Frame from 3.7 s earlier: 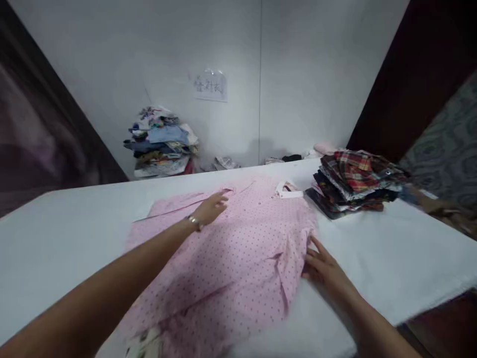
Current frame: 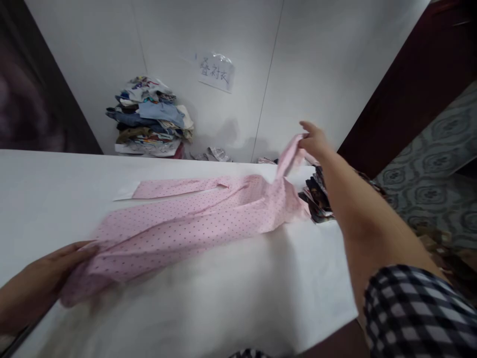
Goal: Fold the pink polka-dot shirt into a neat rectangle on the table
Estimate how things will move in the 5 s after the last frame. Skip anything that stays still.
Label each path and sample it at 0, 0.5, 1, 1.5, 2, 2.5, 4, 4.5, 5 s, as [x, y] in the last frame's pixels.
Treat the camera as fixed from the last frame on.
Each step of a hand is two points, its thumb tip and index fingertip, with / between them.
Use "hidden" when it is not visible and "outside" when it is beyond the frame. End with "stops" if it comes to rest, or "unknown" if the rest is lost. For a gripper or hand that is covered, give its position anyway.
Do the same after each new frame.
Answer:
pink polka-dot shirt: [198, 227] [194, 226] [217, 233] [217, 244] [218, 244] [215, 247] [225, 236] [212, 249] [216, 246]
right hand: [314, 137]/[310, 133] [287, 207]/[287, 203] [315, 225]/[319, 229] [309, 224]/[310, 226] [309, 216]/[309, 219] [304, 222]/[301, 219] [294, 231]/[288, 227] [295, 232]/[290, 229] [296, 224]/[298, 231]

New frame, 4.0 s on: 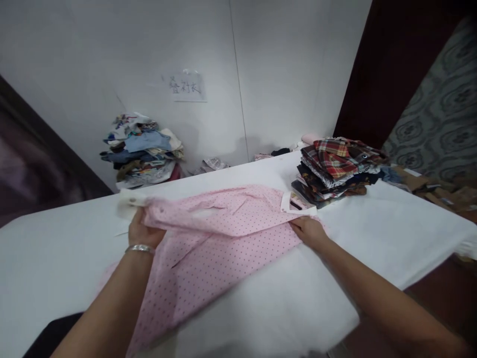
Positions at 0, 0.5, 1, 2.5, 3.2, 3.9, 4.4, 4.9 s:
pink polka-dot shirt: [216, 249] [201, 266] [209, 261] [202, 266] [209, 261] [218, 263] [215, 264] [209, 266]
left hand: [143, 203]/[157, 196] [94, 284]/[100, 274] [168, 326]/[167, 313] outside/[129, 339] [138, 294]/[142, 289] [160, 257]/[163, 252] [149, 264]/[164, 249] [138, 227]/[146, 225]
right hand: [293, 224]/[287, 222] [293, 226]/[289, 223] [292, 217]/[297, 224] [301, 235]/[309, 241] [271, 249]/[267, 232] [230, 209]/[229, 206] [183, 203]/[187, 200] unknown

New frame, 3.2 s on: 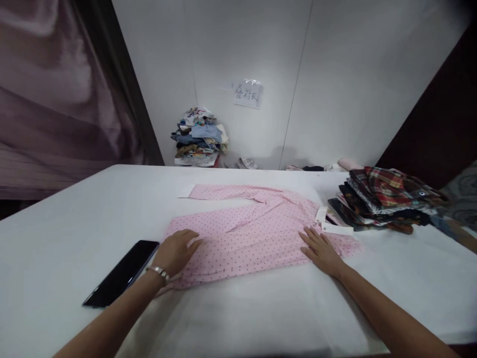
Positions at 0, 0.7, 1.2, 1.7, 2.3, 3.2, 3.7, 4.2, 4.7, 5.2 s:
pink polka-dot shirt: [250, 239] [255, 243] [247, 245] [243, 244] [240, 239] [246, 247] [246, 245] [258, 241] [261, 242] [244, 243]
left hand: [203, 241]/[200, 239] [211, 222]/[211, 220] [202, 224]/[212, 218] [199, 194]/[202, 195] [187, 212]/[198, 208] [206, 230]/[203, 221] [206, 234]/[205, 222] [208, 245]/[217, 243] [191, 254]/[206, 246] [197, 267]/[201, 254]
right hand: [302, 249]/[299, 234] [274, 202]/[271, 201] [229, 187]/[231, 186] unknown

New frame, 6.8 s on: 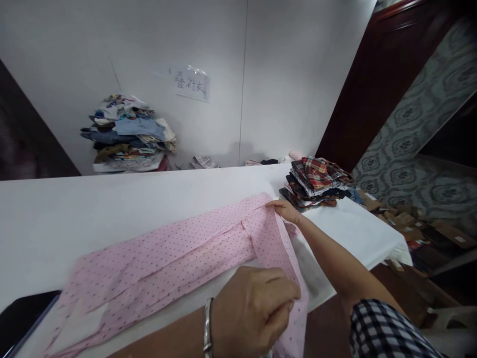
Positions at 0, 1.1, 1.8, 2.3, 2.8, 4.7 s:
pink polka-dot shirt: [190, 264] [200, 254] [197, 254] [199, 255] [203, 251] [198, 250]
left hand: [289, 302]/[298, 309] [151, 237]/[145, 244] [129, 244]/[124, 247] [126, 250]/[113, 245] [125, 250]/[112, 253] [127, 245]/[125, 238]
right hand: [275, 210]/[266, 208] [262, 198]/[261, 199] [262, 194]/[263, 196] [253, 198]/[254, 194] [233, 226]/[233, 214] [235, 234]/[233, 224]

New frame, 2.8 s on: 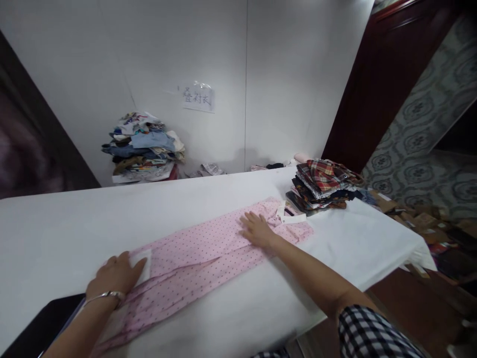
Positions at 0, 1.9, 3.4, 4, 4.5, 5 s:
pink polka-dot shirt: [212, 257] [205, 257] [239, 247] [241, 241] [238, 242] [216, 265]
left hand: [141, 257]/[130, 261] [144, 251]/[141, 246] [184, 262]/[169, 254] [186, 250]/[179, 252] [190, 255]/[186, 248] [150, 288]/[150, 278]
right hand: [241, 232]/[240, 220] [244, 240]/[241, 229] [226, 259]/[223, 240] [204, 243]/[209, 229] [202, 258]/[206, 245] [186, 288]/[191, 262]

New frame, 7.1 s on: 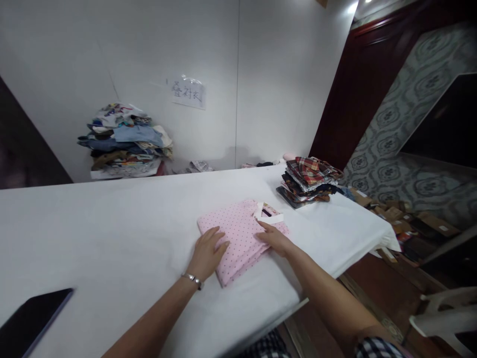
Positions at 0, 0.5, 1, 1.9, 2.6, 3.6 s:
pink polka-dot shirt: [238, 237] [236, 238] [208, 261] [207, 262] [205, 262] [202, 262]
left hand: [226, 243]/[226, 236] [175, 229]/[188, 230] [130, 278]/[117, 271] [142, 249]/[142, 243] [162, 286]/[156, 266] [135, 286]/[125, 280]
right hand: [256, 236]/[253, 221] [207, 253]/[201, 223] [227, 236]/[226, 226] [191, 285]/[187, 256] [191, 285]/[184, 259] [183, 287]/[183, 263]

